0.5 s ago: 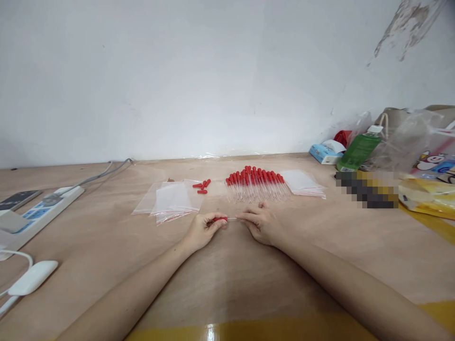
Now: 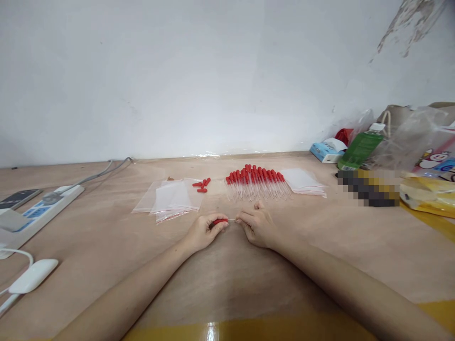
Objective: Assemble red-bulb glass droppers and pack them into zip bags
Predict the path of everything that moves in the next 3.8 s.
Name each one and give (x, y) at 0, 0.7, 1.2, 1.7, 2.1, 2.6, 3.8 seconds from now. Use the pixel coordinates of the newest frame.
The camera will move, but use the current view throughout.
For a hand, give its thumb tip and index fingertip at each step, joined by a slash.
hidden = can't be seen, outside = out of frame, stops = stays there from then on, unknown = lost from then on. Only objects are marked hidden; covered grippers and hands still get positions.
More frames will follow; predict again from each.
red rubber bulb: (220, 222) (245, 173) hidden hidden hidden hidden hidden
red rubber bulb: (202, 190) (202, 190) (203, 196) (202, 202) (199, 203) (217, 210) (217, 221)
clear glass dropper tube: hidden hidden hidden (225, 189) (226, 192) (241, 207) (233, 219)
left hand: (227, 223)/(230, 223) (205, 203)/(205, 192) (205, 205)/(205, 192) (207, 205)/(203, 200) (200, 202)/(206, 198) (219, 212)/(219, 204) (225, 222)/(225, 221)
right hand: (240, 219)/(238, 223) (245, 178)/(247, 185) (229, 186)/(232, 190) (226, 192)/(231, 196) (229, 192)/(232, 196) (247, 211)/(241, 207) (242, 216)/(238, 219)

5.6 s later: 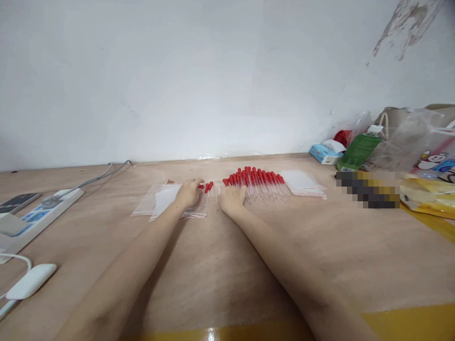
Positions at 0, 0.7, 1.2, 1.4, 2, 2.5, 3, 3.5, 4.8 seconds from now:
red rubber bulb: (200, 187) (217, 218) (216, 219) (219, 224) (218, 227) (226, 205) hidden hidden hidden
clear glass dropper tube: (221, 190) (234, 215) (233, 220) (233, 223) (234, 225) (240, 209) hidden hidden hidden
clear glass dropper tube: hidden hidden hidden hidden hidden hidden hidden (217, 192) (242, 204)
left hand: (200, 187)/(206, 183) (219, 222)/(213, 222) (222, 223)/(223, 217) (223, 226)/(227, 222) (227, 229)/(228, 230) (217, 218)/(214, 201) (212, 216)/(210, 206) (213, 216)/(211, 206) (204, 193)/(205, 185)
right hand: (223, 195)/(223, 196) (247, 217)/(238, 216) (241, 223)/(237, 222) (242, 223)/(239, 224) (239, 222)/(241, 228) (246, 209)/(241, 212) (233, 186)/(233, 189) (219, 194)/(223, 193) (252, 208)/(246, 208)

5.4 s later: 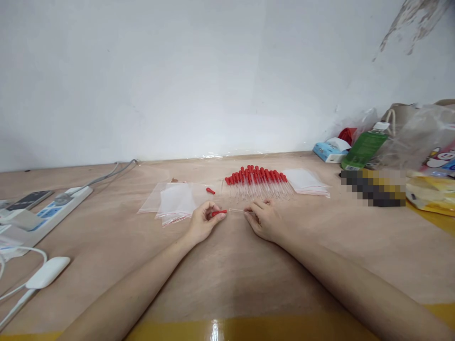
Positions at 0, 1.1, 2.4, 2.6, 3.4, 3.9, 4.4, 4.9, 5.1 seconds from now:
red rubber bulb: (219, 212) (224, 220) hidden hidden hidden hidden hidden hidden hidden
red rubber bulb: (210, 190) (210, 190) (210, 190) (210, 190) (210, 190) (215, 193) (224, 208) (224, 212) (225, 216)
clear glass dropper tube: (221, 188) (221, 188) (221, 188) (221, 188) (221, 189) (244, 202) (242, 206) (239, 212) (239, 215)
left hand: (225, 216)/(219, 214) (227, 220)/(230, 221) (216, 211)/(213, 202) (218, 213)/(214, 204) (221, 215)/(219, 206) (210, 196)/(217, 190) (226, 210)/(225, 208) (228, 215)/(229, 213) (229, 217)/(231, 217)
right hand: (248, 213)/(245, 214) (246, 218)/(242, 220) (247, 188)/(250, 196) (238, 183)/(241, 189) (218, 188)/(223, 189) (249, 208)/(246, 207) (251, 210)/(247, 209) (248, 214)/(244, 215) (250, 214)/(243, 216)

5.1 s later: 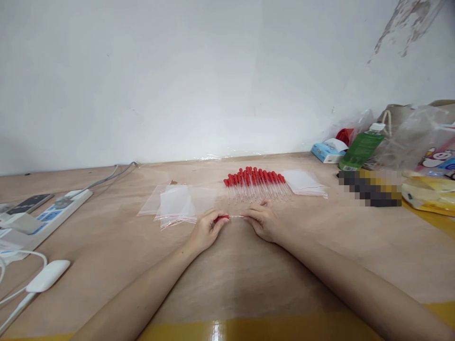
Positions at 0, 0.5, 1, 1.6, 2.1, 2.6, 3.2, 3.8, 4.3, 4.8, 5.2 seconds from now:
red rubber bulb: (223, 218) (224, 224) (232, 202) hidden hidden hidden hidden hidden hidden hidden hidden
clear glass dropper tube: (237, 217) (238, 223) (246, 208) hidden hidden hidden hidden hidden hidden hidden hidden
clear zip bag: hidden hidden (200, 200) (201, 205) (202, 205) (232, 239) (240, 226) (241, 220) stops
left hand: (227, 218)/(229, 219) (231, 226)/(232, 225) (218, 210)/(216, 201) (203, 206)/(192, 197) (193, 208)/(190, 198) (230, 223)/(234, 213) (235, 224)/(228, 227) (229, 221)/(225, 228) (228, 215)/(223, 222) (219, 197)/(217, 201) (234, 174)/(232, 175)
right hand: (248, 216)/(241, 217) (246, 220)/(245, 224) (250, 210)/(247, 213) (238, 182)/(241, 189) (245, 209)/(249, 214) (239, 244)/(231, 223) (244, 234)/(237, 215) (247, 229)/(239, 210) (247, 225)/(243, 203) (247, 231)/(241, 207) (248, 228)/(244, 207)

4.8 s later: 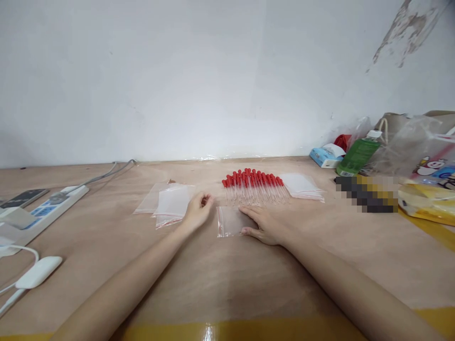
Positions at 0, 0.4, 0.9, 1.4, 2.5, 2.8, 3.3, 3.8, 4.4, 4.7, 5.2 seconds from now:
red-bulb glass dropper: (225, 188) (228, 186) (204, 187) (200, 204) (235, 222) (235, 221) (236, 221) (236, 221) (235, 221) (237, 226) (233, 225)
red-bulb glass dropper: hidden hidden hidden (226, 188) (226, 188) (226, 188) (229, 185) (221, 176) (197, 206) (209, 211) (213, 214)
left hand: (217, 197)/(214, 201) (233, 175)/(230, 176) (199, 177)/(197, 181) (194, 198)/(189, 197) (226, 225)/(228, 219) (217, 218)/(219, 217) (240, 182)/(233, 185) (223, 178)/(220, 185) (207, 205)/(194, 192) (212, 211)/(210, 203) (212, 215)/(210, 209)
right hand: (243, 232)/(239, 209) (244, 229)/(241, 208) (244, 229)/(240, 209) (244, 229)/(240, 210) (248, 232)/(243, 208) (253, 232)/(248, 209) (252, 232)/(247, 210) (252, 232)/(247, 211) (251, 232)/(247, 211) (252, 231)/(247, 211) (247, 232)/(243, 210)

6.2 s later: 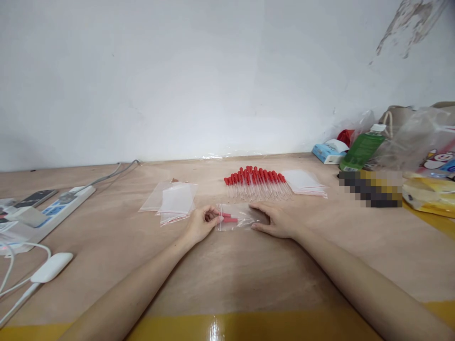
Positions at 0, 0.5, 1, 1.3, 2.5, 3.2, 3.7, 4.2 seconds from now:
red-bulb glass dropper: (228, 186) (228, 186) (228, 184) (219, 181) (219, 208) (222, 208) (224, 209) (230, 212)
left hand: (221, 217)/(218, 216) (217, 203)/(216, 202) (231, 179)/(226, 180) (216, 174)/(214, 171) (217, 211)/(214, 205) (218, 219)/(226, 211) (220, 221)/(219, 210) (221, 221)/(218, 212)

